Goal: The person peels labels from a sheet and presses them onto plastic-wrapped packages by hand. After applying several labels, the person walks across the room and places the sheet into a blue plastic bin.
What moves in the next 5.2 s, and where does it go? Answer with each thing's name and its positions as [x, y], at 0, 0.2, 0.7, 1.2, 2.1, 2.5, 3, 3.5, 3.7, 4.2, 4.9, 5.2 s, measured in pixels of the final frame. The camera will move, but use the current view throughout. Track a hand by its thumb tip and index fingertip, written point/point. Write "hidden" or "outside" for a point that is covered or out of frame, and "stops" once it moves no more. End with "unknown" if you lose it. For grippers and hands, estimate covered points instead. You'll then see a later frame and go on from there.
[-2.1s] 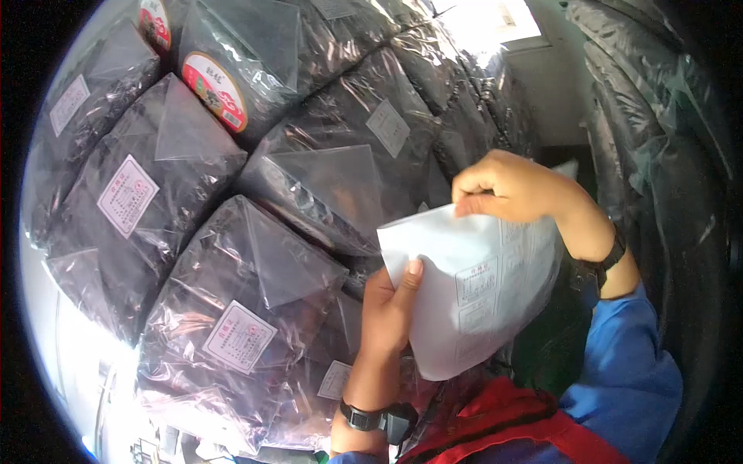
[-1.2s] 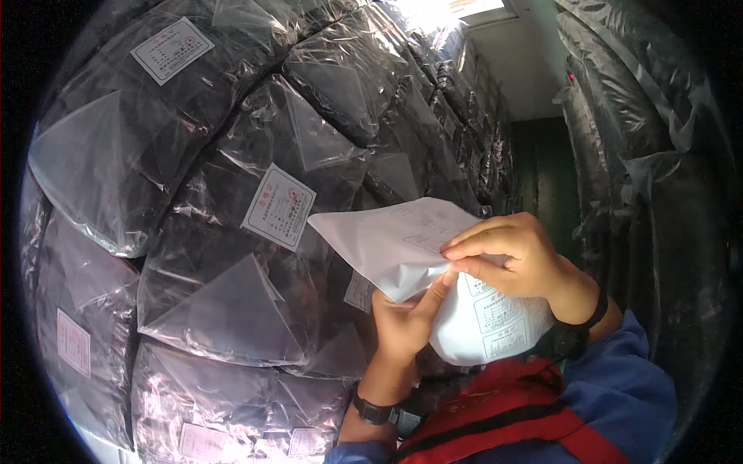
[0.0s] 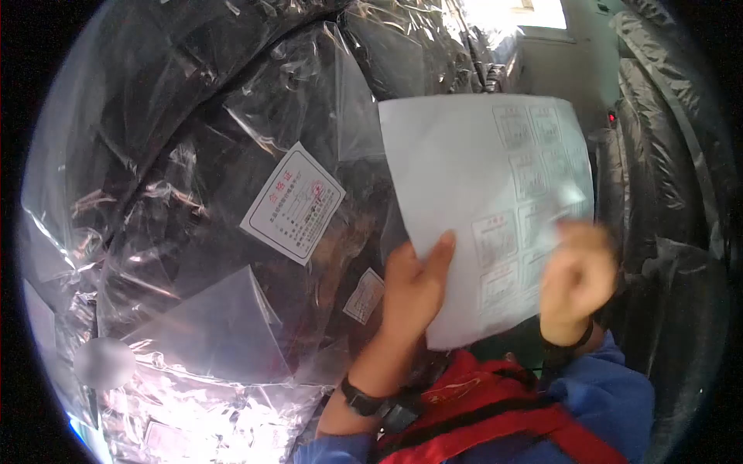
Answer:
white label backing sheet: [488, 209] [479, 173] [469, 202] [461, 237] [467, 231] [470, 184] [514, 215] [492, 241] [494, 233] [503, 231] [535, 225] [540, 184]
white printed label: [565, 211] [437, 254] outside hidden hidden hidden hidden hidden hidden hidden hidden hidden
white printed label: [496, 235] [497, 194] hidden hidden hidden [482, 206] [526, 222] [497, 217] [504, 209] [508, 207] [558, 181] [516, 200]
white printed label: [497, 288] hidden hidden hidden hidden hidden [518, 253] [503, 256] [511, 248] [533, 236] [555, 223] hidden
white printed label: hidden hidden hidden hidden hidden hidden hidden [508, 291] [515, 285] [541, 274] [567, 261] hidden
left hand: [450, 239]/[454, 243] [456, 205]/[460, 215] [444, 209]/[436, 213] [436, 235]/[425, 238] [446, 232]/[433, 232] [437, 206]/[443, 213] [484, 200]/[485, 206] [470, 236]/[465, 236] [484, 245]/[481, 241] [504, 241]/[502, 235] [515, 204]/[517, 224] [523, 211]/[521, 212]
right hand: [547, 255]/[550, 244] [493, 284]/[506, 244] outside unknown

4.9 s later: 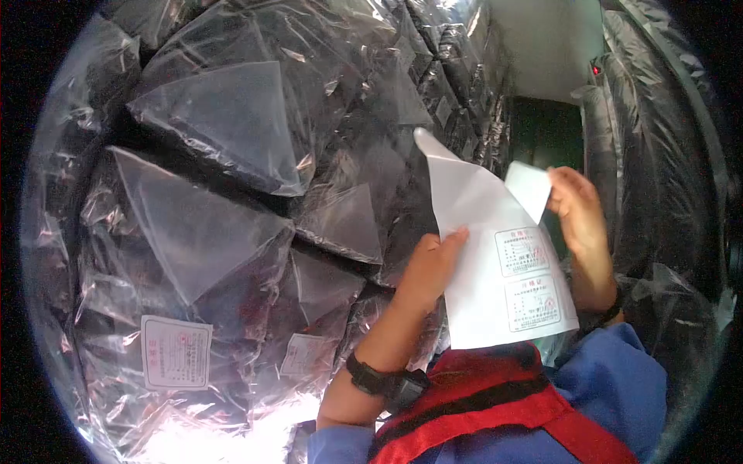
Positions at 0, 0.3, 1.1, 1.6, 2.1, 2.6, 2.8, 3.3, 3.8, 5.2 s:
white label backing sheet: [493, 255] [502, 197] [461, 254] [468, 272] [473, 273] [471, 246] [475, 243] [489, 207] [486, 183] [507, 174]
white printed label: [528, 189] [461, 239] [439, 179] [391, 157] [385, 158] stops
white printed label: [521, 252] hidden hidden hidden hidden [488, 258] [478, 262] [506, 212] [534, 212] hidden
white printed label: [533, 303] hidden hidden hidden hidden [488, 290] [494, 279] [510, 250] hidden [534, 201]
left hand: [465, 232]/[471, 251] [478, 239]/[477, 234] [451, 233]/[446, 253] [458, 235]/[456, 261] [459, 234]/[452, 253] [456, 237]/[460, 238] [444, 239]/[451, 240] [489, 237]/[486, 230] [517, 196]/[513, 198] [504, 169]/[498, 186]
right hand: [556, 174]/[549, 176] [471, 277]/[476, 270] [451, 149]/[453, 152] [409, 144]/[412, 146] [398, 146]/[404, 145] [453, 136]/[441, 127] [461, 195]/[450, 178] [494, 149]/[495, 136] [528, 195]/[527, 194] [551, 152]/[546, 159]

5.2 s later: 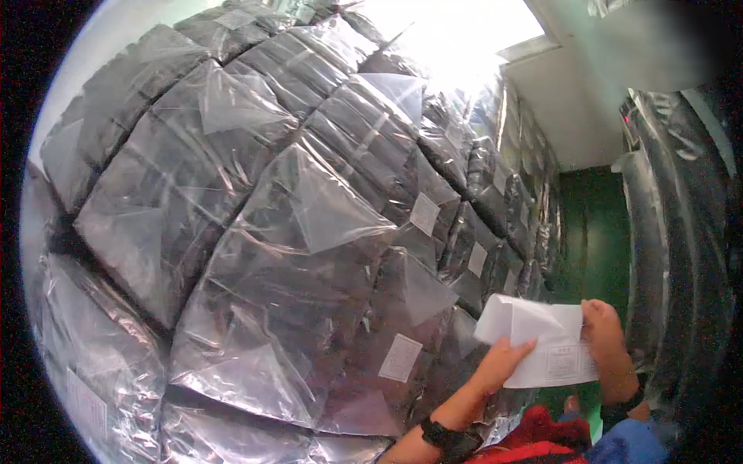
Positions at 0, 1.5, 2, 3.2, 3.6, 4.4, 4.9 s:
white label backing sheet: [536, 339] [507, 353] [503, 343] [510, 352] [515, 348] [500, 325] [520, 315]
white printed label: [562, 363] hidden hidden hidden hidden [533, 353] [545, 360]
left hand: [531, 339]/[528, 349] [496, 353]/[484, 360] [496, 351]/[485, 358] [462, 367]/[469, 354] [465, 375]/[467, 361] [505, 370]/[517, 371] [536, 357]/[541, 353]
right hand: [585, 303]/[580, 311] [181, 150]/[197, 152] [181, 145]/[200, 143] [483, 292]/[466, 272] [510, 275]/[513, 269] [522, 329]/[524, 314] [549, 364]/[555, 354]

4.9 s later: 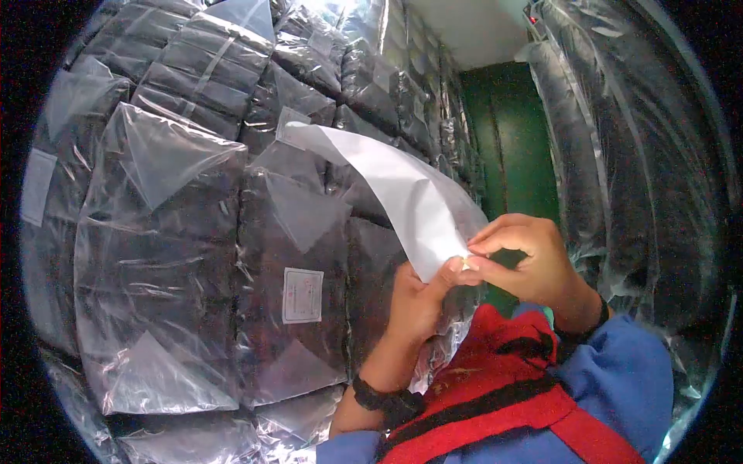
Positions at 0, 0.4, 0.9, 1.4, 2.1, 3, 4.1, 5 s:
white label backing sheet: [420, 209] [433, 190] [440, 197] [370, 192] [395, 262] [348, 180] [437, 265] [454, 260]
white printed label: [470, 258] [474, 212] [414, 242] [390, 260] [176, 242] [148, 257] [157, 262] [157, 262]
left hand: [457, 257]/[465, 251] [438, 231]/[457, 237] [439, 238]/[440, 229] [408, 252]/[407, 232] [397, 257]/[416, 270] [403, 272]/[414, 257] [357, 349]/[406, 330] [374, 259]/[376, 253]
right hand: [477, 262]/[481, 249] [490, 209]/[489, 210] [436, 285]/[445, 272] [418, 260]/[421, 245] [152, 242]/[178, 236] [135, 302]/[148, 307] [425, 320]/[392, 301] [533, 167]/[516, 150]

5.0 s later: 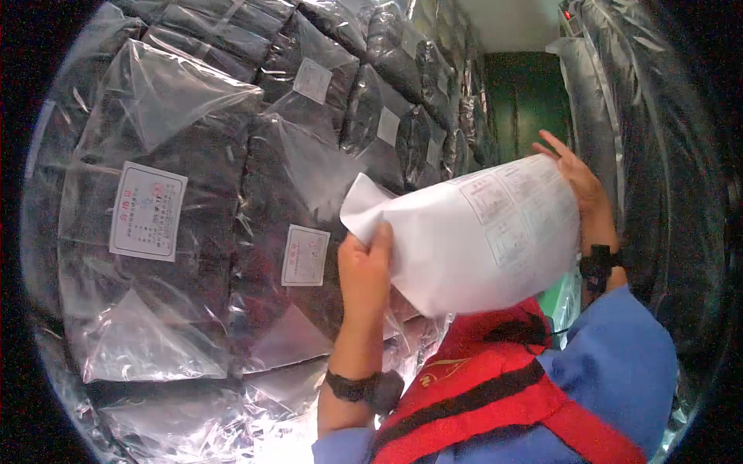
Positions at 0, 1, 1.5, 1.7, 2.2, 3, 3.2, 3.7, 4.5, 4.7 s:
white label backing sheet: [470, 238] [491, 201] [482, 195] [482, 189] [479, 197] [473, 196] [468, 197] [471, 192] [483, 230] [476, 226]
white printed label: hidden [508, 208] [512, 204] [511, 199] [510, 206] [504, 209] [485, 203] [493, 203] [499, 263] [497, 268]
left hand: [388, 226]/[390, 220] [478, 224]/[488, 228] [490, 206]/[499, 209] [494, 203]/[504, 210] [496, 212]/[500, 217] [478, 207]/[483, 202] [451, 200]/[463, 191] [501, 221]/[495, 220] [483, 254]/[478, 240] [485, 259]/[480, 247]
right hand: [561, 156]/[543, 136] [563, 149]/[566, 123] [510, 221]/[511, 209] [515, 221]/[515, 210] [515, 228]/[514, 222] [519, 217]/[517, 193] [532, 286]/[502, 218] [507, 253]/[507, 237] stops

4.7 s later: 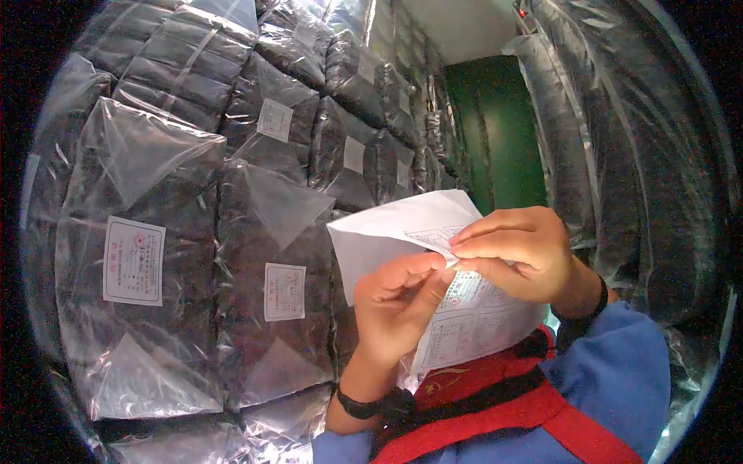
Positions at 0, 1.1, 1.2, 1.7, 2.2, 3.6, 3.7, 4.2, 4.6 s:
white label backing sheet: [435, 244] [441, 225] [449, 223] [426, 227] [462, 276] [463, 271] [462, 273] [465, 257] [465, 227]
white printed label: [462, 281] [400, 274] [401, 277] [425, 269] [375, 295] [363, 293] [364, 295] [369, 289] [369, 289]
left hand: [450, 274]/[443, 263] [424, 225]/[412, 212] [423, 227]/[410, 212] [430, 229]/[421, 221] [453, 283]/[451, 274] [460, 283]/[458, 275] [461, 283]/[457, 274] [425, 282]/[423, 271] [413, 247]/[426, 240]
right hand: [469, 262]/[465, 250] [449, 266]/[449, 255] [433, 277]/[435, 275] [446, 264]/[451, 259] [376, 286]/[376, 273] [374, 313]/[366, 308] [369, 295]/[366, 290] [496, 205]/[486, 208] [502, 177]/[498, 150]

